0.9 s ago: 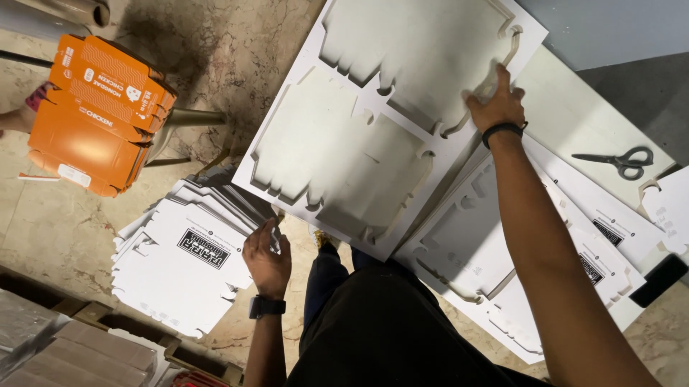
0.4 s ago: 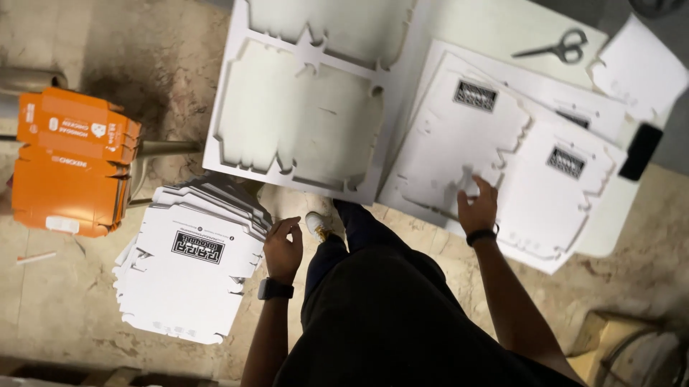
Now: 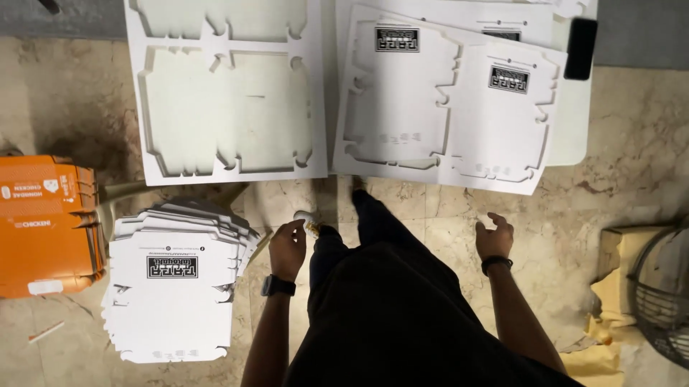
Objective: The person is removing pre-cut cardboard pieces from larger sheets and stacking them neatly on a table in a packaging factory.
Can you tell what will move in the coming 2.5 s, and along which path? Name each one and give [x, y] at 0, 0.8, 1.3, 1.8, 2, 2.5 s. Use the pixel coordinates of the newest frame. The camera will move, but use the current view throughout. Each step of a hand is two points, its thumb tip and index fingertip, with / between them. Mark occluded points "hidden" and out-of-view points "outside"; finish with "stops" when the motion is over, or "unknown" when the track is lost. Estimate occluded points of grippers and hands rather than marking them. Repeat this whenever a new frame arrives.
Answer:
white pre-cut cardboard sheet with two black logos: [449, 102] [448, 102] [450, 106] [465, 109] [478, 105] [467, 95]
left hand: [298, 229]/[303, 222] [451, 185]/[429, 189] [468, 169]/[445, 185] [477, 168]/[451, 185] [501, 180]/[487, 197] [512, 169]/[537, 121]
right hand: [477, 227]/[488, 216] [554, 160]/[563, 151] [530, 148]/[540, 126] [553, 163]/[562, 162] [535, 180]/[533, 182] [537, 176]/[527, 194]

